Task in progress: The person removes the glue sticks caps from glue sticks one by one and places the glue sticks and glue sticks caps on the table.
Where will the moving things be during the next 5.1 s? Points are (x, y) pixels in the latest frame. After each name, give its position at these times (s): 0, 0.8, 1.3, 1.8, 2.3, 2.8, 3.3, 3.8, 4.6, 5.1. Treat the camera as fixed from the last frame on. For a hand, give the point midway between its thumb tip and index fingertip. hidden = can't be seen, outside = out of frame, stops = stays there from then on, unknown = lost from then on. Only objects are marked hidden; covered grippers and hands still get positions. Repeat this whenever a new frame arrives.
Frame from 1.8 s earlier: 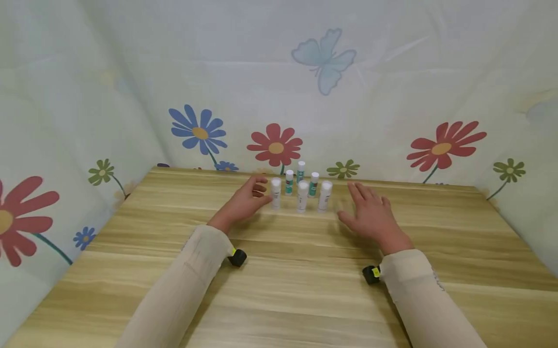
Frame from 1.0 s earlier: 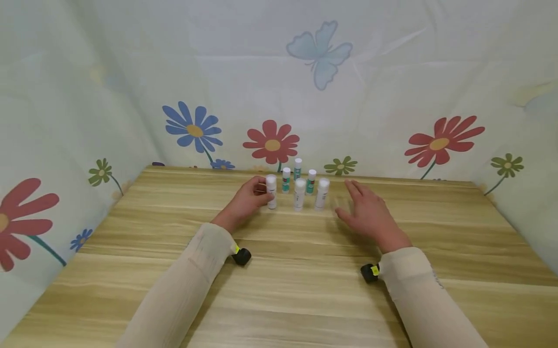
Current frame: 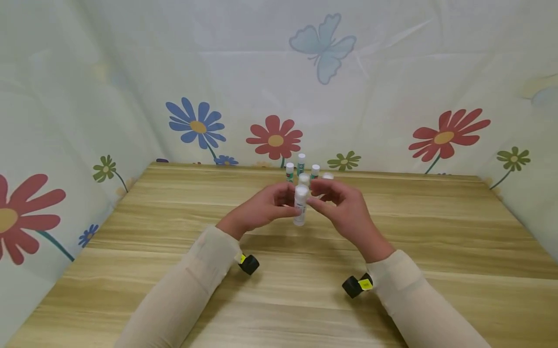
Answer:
white glue stick: (300, 207) (309, 213) (307, 221) (293, 204) (269, 187) stops
clear plastic cap: (302, 192) (311, 198) (314, 195) (323, 194) (331, 221) (329, 230) stops
left hand: (306, 203) (316, 210) (312, 213) (299, 197) (275, 184) (273, 182) (272, 178) (278, 166) (305, 173) (309, 181)
right hand: (313, 191) (312, 196) (314, 193) (325, 192) (331, 219) (330, 228) stops

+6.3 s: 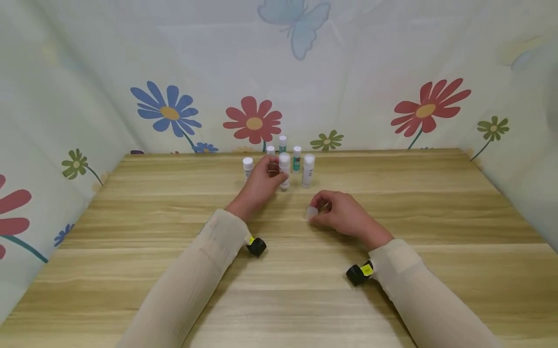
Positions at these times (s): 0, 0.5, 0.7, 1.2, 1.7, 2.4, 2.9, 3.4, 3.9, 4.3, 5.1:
white glue stick: (284, 171) (291, 175) (300, 180) (310, 190) (310, 191) (294, 190) (252, 181) (237, 181) (238, 176) stops
clear plastic cap: (284, 159) (292, 163) (302, 167) (313, 176) (313, 177) (319, 174) (319, 185) (326, 200) (327, 208) stops
left hand: (289, 168) (297, 173) (306, 178) (316, 188) (315, 190) (300, 185) (258, 178) (243, 179) (244, 172) (244, 171) (251, 146)
right hand: (314, 213) (315, 191) (315, 181) (313, 176) (313, 177) (319, 173) (320, 185) (327, 199) (328, 210) stops

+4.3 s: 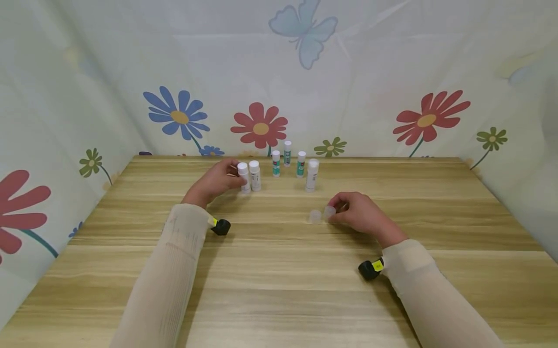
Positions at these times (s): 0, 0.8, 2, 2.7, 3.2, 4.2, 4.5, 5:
white glue stick: (312, 176) (312, 176) (315, 172) (312, 172) (313, 173) (312, 186) (307, 199) (303, 201)
clear plastic cap: (313, 165) (313, 165) (312, 165) (312, 164) (313, 164) (309, 174) (308, 188) (306, 191)
left hand: (250, 174) (258, 150) (315, 170) (316, 173) (317, 173) (310, 187) (309, 200) (308, 203)
right hand: (331, 213) (332, 213) (333, 212) (331, 212) (331, 212) (318, 180) (308, 189) (307, 193)

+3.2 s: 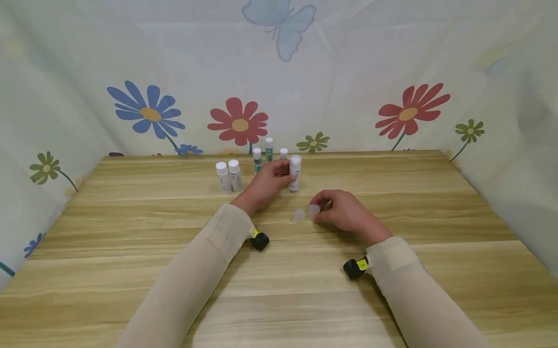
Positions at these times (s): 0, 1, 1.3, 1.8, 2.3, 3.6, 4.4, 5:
white glue stick: (295, 174) (290, 189) (288, 203) (287, 206) (288, 209) (246, 186) (207, 178) (209, 180)
clear plastic cap: (296, 161) (291, 174) (290, 189) (289, 192) (290, 194) (318, 186) (322, 216) (318, 224)
left hand: (300, 171) (293, 187) (292, 200) (292, 204) (292, 206) (251, 183) (215, 175) (216, 178)
right hand: (316, 211) (301, 180) (291, 190) (290, 194) (290, 195) (318, 187) (323, 215) (320, 224)

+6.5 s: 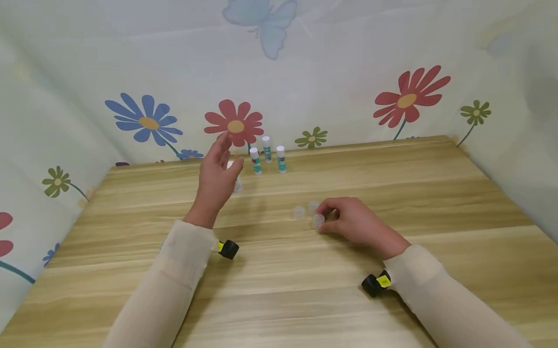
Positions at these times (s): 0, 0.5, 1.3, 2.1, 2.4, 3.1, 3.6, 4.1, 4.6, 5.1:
green-labeled glue stick: (256, 163) (256, 163) (258, 160) (257, 162) (259, 162) (253, 169) (256, 194) (269, 214) (281, 232) (285, 240)
small white cap: (254, 152) (254, 152) (256, 153) (256, 153) (258, 153) (251, 157) (254, 181) (268, 201) (280, 218) (285, 228)
left hand: (241, 145) (262, 151) (259, 152) (262, 158) (263, 157) (258, 164) (262, 187) (273, 207) (285, 223) (291, 232)
right hand: (321, 220) (321, 221) (321, 221) (319, 221) (320, 222) (319, 221) (319, 221) (310, 216) (288, 224) (287, 228)

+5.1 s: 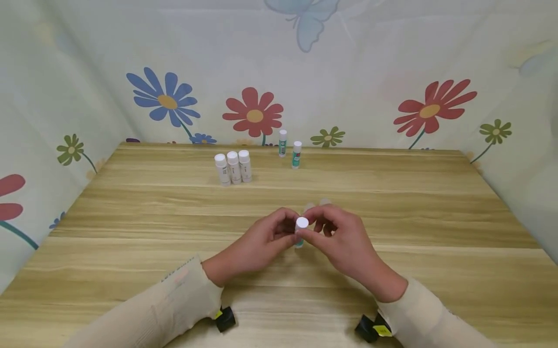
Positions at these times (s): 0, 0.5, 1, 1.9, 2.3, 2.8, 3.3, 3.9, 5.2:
green-labeled glue stick: (300, 236) (300, 237) (291, 223) (229, 182) (229, 184) stops
small white cap: (302, 224) (303, 222) (315, 209) (342, 219) stops
left hand: (306, 229) (308, 230) (296, 217) (234, 177) (234, 179) (234, 176) (245, 161) (277, 157) (301, 155)
right hand: (304, 225) (304, 222) (317, 210) (342, 219) stops

